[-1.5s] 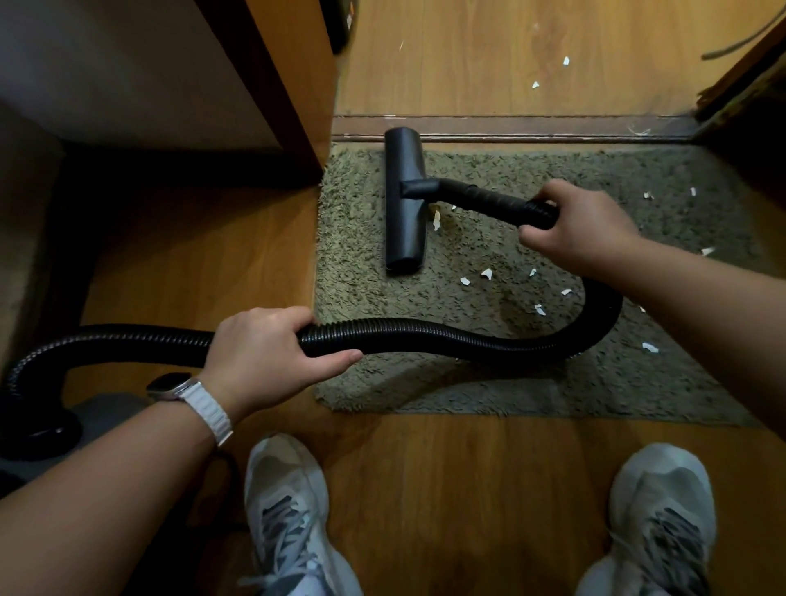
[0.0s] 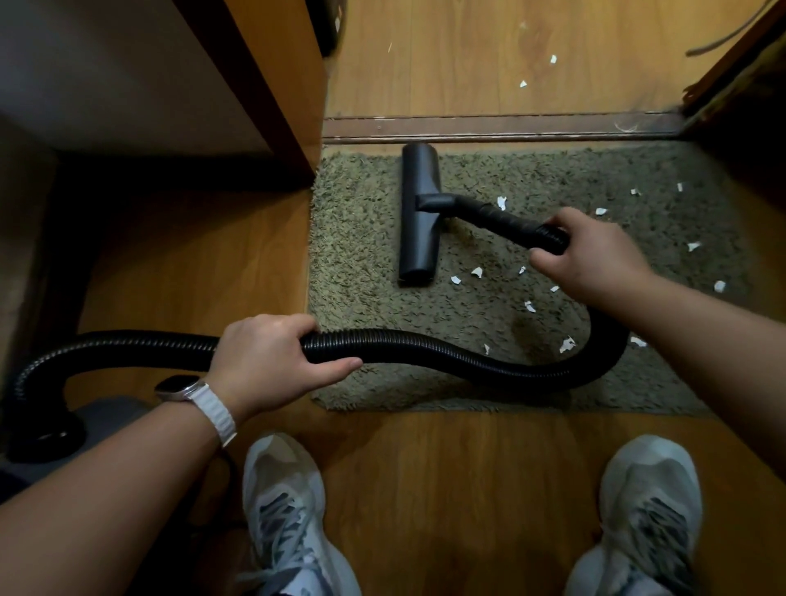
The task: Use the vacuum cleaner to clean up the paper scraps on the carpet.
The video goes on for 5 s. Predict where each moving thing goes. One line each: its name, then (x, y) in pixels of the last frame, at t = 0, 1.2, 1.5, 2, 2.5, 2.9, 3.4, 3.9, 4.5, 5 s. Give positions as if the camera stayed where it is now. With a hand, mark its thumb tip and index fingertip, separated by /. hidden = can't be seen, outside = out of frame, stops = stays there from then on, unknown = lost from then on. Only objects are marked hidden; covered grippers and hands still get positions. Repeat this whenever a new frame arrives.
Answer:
black vacuum hose with floor nozzle: (437, 203) (537, 274) (539, 298) (530, 320) (520, 329) (510, 335) (520, 320) (506, 330) (599, 302) (601, 288)
left hand: (359, 359)/(312, 353) (421, 410)/(363, 388) (434, 416)/(373, 391) (446, 423)/(382, 394) (447, 426)/(382, 398) (445, 430)/(382, 402) (456, 422)/(392, 398) (457, 424)/(394, 399) (501, 424)/(427, 395) (498, 416)/(422, 385)
right hand: (531, 250)/(548, 232) (656, 348)/(662, 319) (644, 361)/(649, 331) (652, 384)/(651, 347) (643, 390)/(637, 350) (633, 388)/(624, 348) (647, 374)/(641, 336) (634, 378)/(622, 338) (713, 380)/(717, 341) (707, 371)/(709, 333)

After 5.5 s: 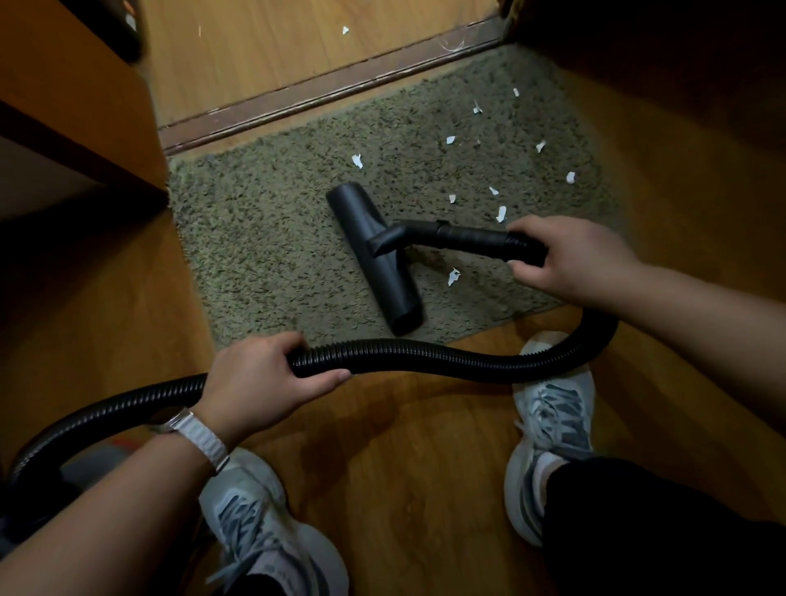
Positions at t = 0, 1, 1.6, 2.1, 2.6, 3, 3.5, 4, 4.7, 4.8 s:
black vacuum hose with floor nozzle: (392, 240) (356, 177) (419, 236) (440, 259) (479, 194) (445, 228) (420, 266) (442, 259) (419, 159) (408, 168)
left hand: (345, 373)/(300, 364) (320, 347)/(279, 349) (356, 380)/(314, 371) (374, 374)/(328, 368) (378, 367)/(334, 366) (378, 370)/(333, 364) (379, 381)/(332, 373) (380, 380)/(334, 370) (370, 345)/(324, 351) (367, 346)/(325, 350)
right hand: (509, 263)/(506, 233) (464, 199)/(466, 175) (551, 266)/(544, 233) (574, 293)/(564, 255) (587, 246)/(595, 213) (572, 264)/(567, 228) (556, 287)/(542, 248) (576, 282)/(567, 246) (522, 188)/(527, 166) (512, 194)/(515, 170)

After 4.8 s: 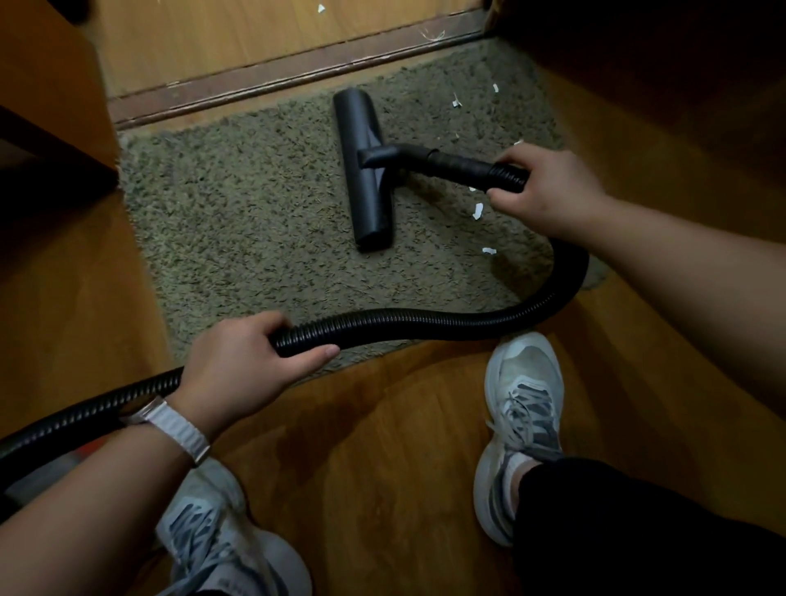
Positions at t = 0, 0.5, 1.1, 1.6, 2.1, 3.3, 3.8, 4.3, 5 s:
black vacuum hose with floor nozzle: (383, 156) (388, 176) (509, 215) (455, 256) (504, 222) (487, 217) (501, 218) (565, 211) (569, 207)
left hand: (335, 345)/(289, 348) (342, 365)/(308, 339) (382, 391)/(342, 361) (384, 392)/(345, 360) (378, 388)/(344, 355) stops
right hand: (490, 190)/(493, 165) (504, 220)/(507, 187) (632, 296)/(645, 265) (591, 307)/(590, 271) (614, 295)/(621, 267) (607, 277)/(609, 248) (628, 291)/(633, 261) (661, 305)/(675, 283) (665, 300)/(683, 281)

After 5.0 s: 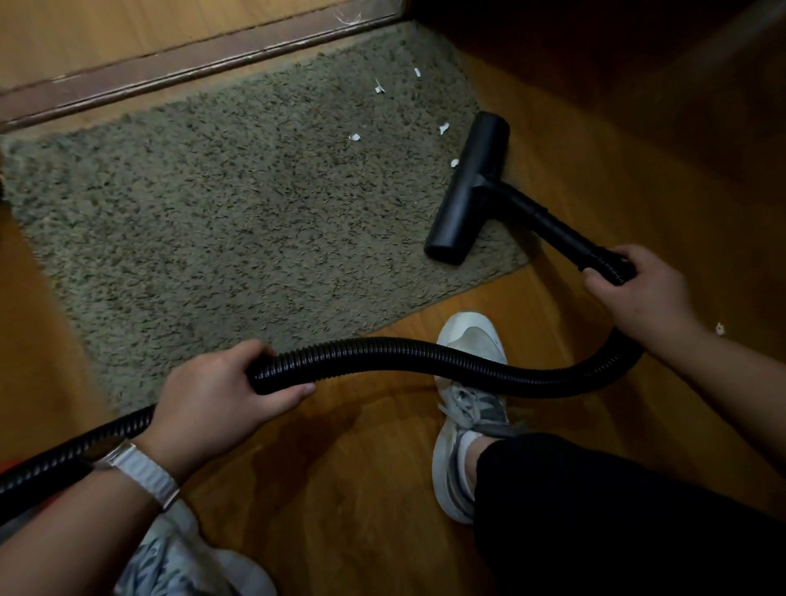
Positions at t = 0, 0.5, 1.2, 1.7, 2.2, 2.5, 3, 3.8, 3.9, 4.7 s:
black vacuum hose with floor nozzle: (488, 188) (489, 179) (416, 148) (344, 138) (437, 143) (419, 173) (451, 141) (401, 137) (401, 135) (323, 100)
left hand: (312, 388)/(274, 358) (310, 386)/(277, 360) (312, 379)/(269, 358) (301, 375)/(264, 355) (307, 379)/(268, 355) (308, 380)/(276, 360) (305, 371)/(266, 346) (294, 364)/(259, 333) (289, 360)/(258, 334) (284, 347)/(252, 337)
right hand: (586, 271)/(601, 252) (586, 261)/(600, 244) (517, 204)/(528, 185) (452, 175)/(461, 158) (554, 203)/(562, 179) (534, 232)/(538, 207) (555, 208)/(564, 187) (517, 190)/(522, 169) (516, 190)/(522, 170) (433, 136)/(440, 117)

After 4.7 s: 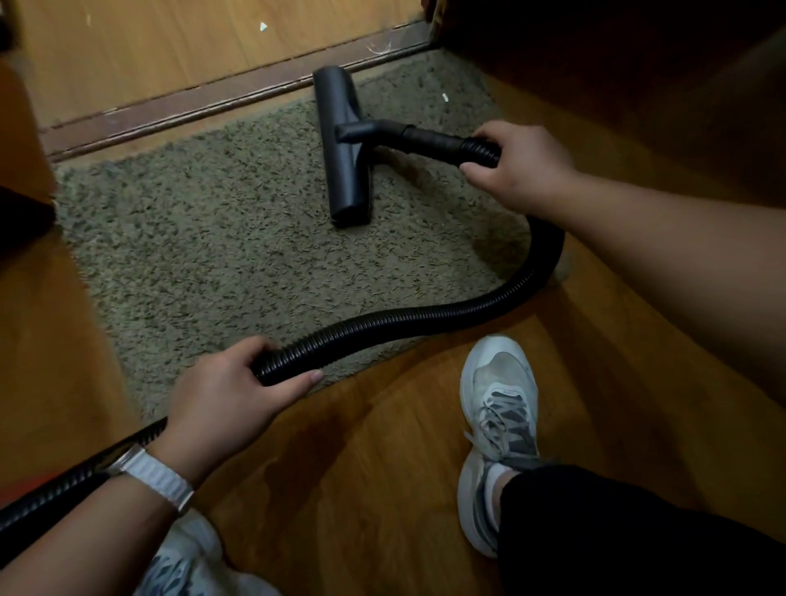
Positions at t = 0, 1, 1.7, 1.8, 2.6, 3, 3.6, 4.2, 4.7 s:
black vacuum hose with floor nozzle: (359, 131) (467, 95) (426, 133) (414, 138) (471, 134) (408, 236) (422, 185) (231, 298) (281, 256)
left hand: (315, 372)/(283, 360) (316, 368)/(280, 365) (311, 367)/(278, 353) (312, 370)/(280, 354) (319, 374)/(286, 362) (324, 428)/(294, 396) (273, 436)/(241, 398) (264, 459)/(226, 434) (261, 402)/(219, 387)
right hand: (464, 163)/(470, 143) (530, 159)/(543, 159) (529, 189)/(527, 177) (521, 188)/(519, 173) (576, 192)/(576, 173) (537, 294)/(528, 257) (525, 244)/(524, 224) (353, 301)/(343, 271) (404, 261)/(399, 232)

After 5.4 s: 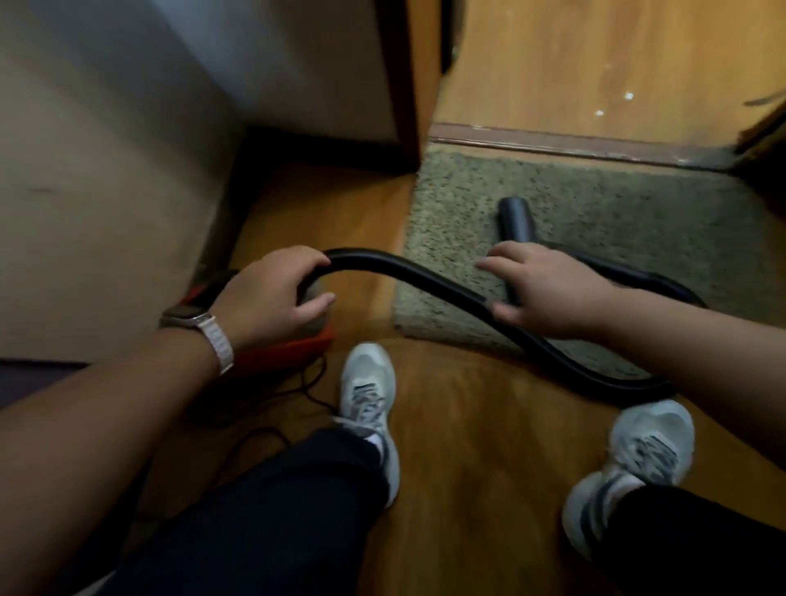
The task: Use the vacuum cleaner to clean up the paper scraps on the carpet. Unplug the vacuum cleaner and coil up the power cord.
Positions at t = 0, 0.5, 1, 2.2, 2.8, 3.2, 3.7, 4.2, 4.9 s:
black power cord with plug: (264, 431) (264, 431) (264, 431) (264, 431) (115, 386) (119, 355) (111, 333) (157, 252) (46, 228)
left hand: (334, 294)/(328, 264) (151, 357)/(145, 340) (178, 346)/(163, 325) outside outside unknown
right hand: (483, 307)/(475, 262) (196, 331)/(184, 289) (176, 329)/(182, 309) (51, 408)/(41, 363) outside outside outside unknown

